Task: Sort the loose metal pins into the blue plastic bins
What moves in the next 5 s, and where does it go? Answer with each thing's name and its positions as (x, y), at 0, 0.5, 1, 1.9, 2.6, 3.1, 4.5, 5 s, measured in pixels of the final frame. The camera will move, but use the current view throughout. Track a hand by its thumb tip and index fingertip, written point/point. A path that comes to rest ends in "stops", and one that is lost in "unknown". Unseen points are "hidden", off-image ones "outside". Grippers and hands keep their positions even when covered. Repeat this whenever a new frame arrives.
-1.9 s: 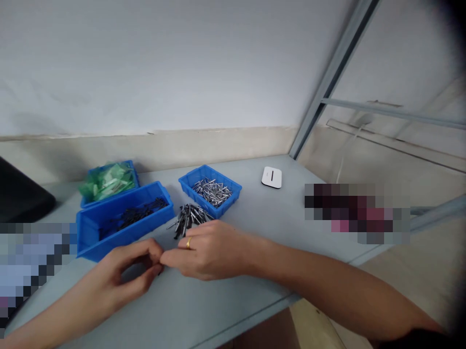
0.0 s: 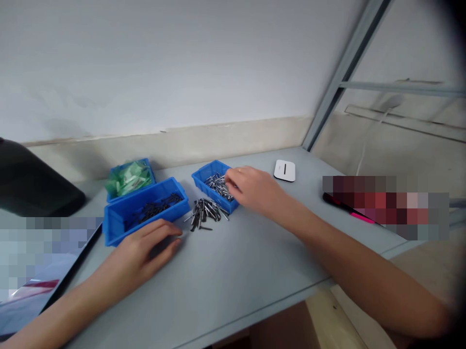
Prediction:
metal pin with black sleeve: (206, 229) hidden hidden hidden (180, 243) hidden (182, 265) (176, 244)
left hand: (179, 242)/(181, 242) (181, 245)/(187, 240) (181, 250)/(186, 244) (181, 254)/(187, 252) (172, 247)/(176, 245) (182, 266)/(186, 269) (184, 268)/(185, 268) (179, 262)/(174, 269)
right hand: (229, 182)/(229, 187) (200, 234)/(204, 237) (207, 230)/(204, 237) (196, 240)/(192, 246) (192, 251)/(189, 250) (190, 257)/(180, 261) (183, 262)/(178, 263) (187, 257)/(178, 256)

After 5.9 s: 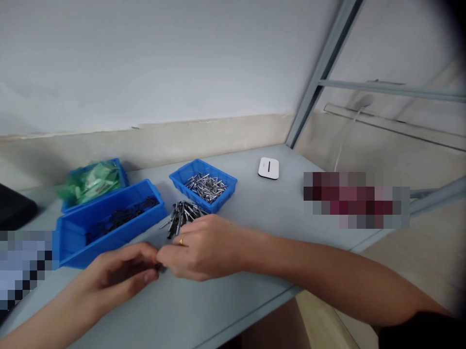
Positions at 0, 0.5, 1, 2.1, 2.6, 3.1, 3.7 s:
metal pin with black sleeve: (159, 267) (158, 256) (159, 260) hidden hidden hidden (155, 258)
left hand: (160, 277)/(159, 275) (155, 264)/(155, 260) (152, 266)/(155, 262) (162, 268)/(161, 274) unknown
right hand: (168, 257)/(183, 260) (163, 254)/(181, 251) (157, 263)/(175, 258) (164, 261)/(169, 263) (157, 273)/(169, 269) (159, 274)/(152, 270) (172, 249)/(175, 256)

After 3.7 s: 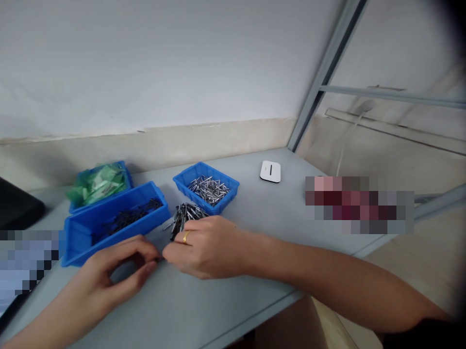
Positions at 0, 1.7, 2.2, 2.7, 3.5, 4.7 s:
right hand: (176, 250)/(179, 258) (197, 200)/(200, 202) (173, 254)/(182, 263) (169, 255)/(182, 255) (168, 257)/(180, 262) (160, 266)/(155, 266)

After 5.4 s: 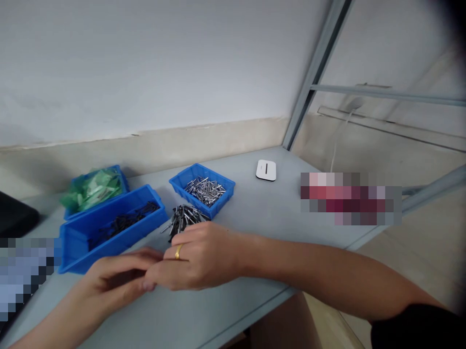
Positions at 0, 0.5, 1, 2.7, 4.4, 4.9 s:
right hand: (156, 266)/(159, 269) (151, 267)/(171, 267) (152, 278)/(166, 276) (181, 255)/(183, 258) (175, 263)/(182, 253) (164, 262)/(171, 242)

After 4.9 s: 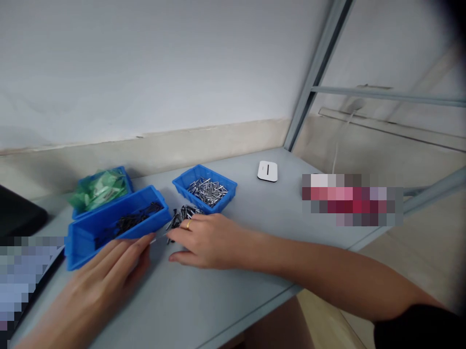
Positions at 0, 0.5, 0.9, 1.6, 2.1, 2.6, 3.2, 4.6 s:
metal pin with black sleeve: (167, 242) (168, 249) (163, 263) (166, 251) (166, 251) (159, 260) (144, 260) (159, 253)
right hand: (167, 261)/(174, 241) (182, 244)/(185, 247) (174, 256)/(183, 257) (178, 247)/(184, 248) (177, 249)/(184, 249) (180, 254)/(184, 254) (169, 256)/(176, 254) (171, 250)/(167, 250)

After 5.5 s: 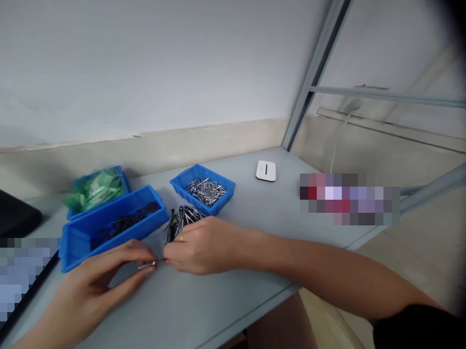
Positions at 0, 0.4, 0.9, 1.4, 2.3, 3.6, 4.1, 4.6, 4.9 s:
metal pin with black sleeve: (149, 265) (144, 259) (148, 257) (143, 250) (138, 247) (148, 267) (161, 269) (166, 258) (166, 260)
left hand: (150, 268)/(151, 268) (148, 263)/(148, 259) (148, 262)/(149, 256) (143, 257)/(145, 252) (146, 255)/(141, 248) (155, 268)/(154, 263) (153, 274)/(163, 263) (158, 275)/(166, 268) (156, 269)/(165, 266)
right hand: (164, 260)/(179, 258) (166, 258)/(149, 253) (169, 257)/(158, 253) (173, 262)/(168, 260) (172, 257)/(162, 254) (164, 261)/(179, 257) (166, 257)/(146, 255) (171, 257)/(176, 252) (174, 256)/(178, 253)

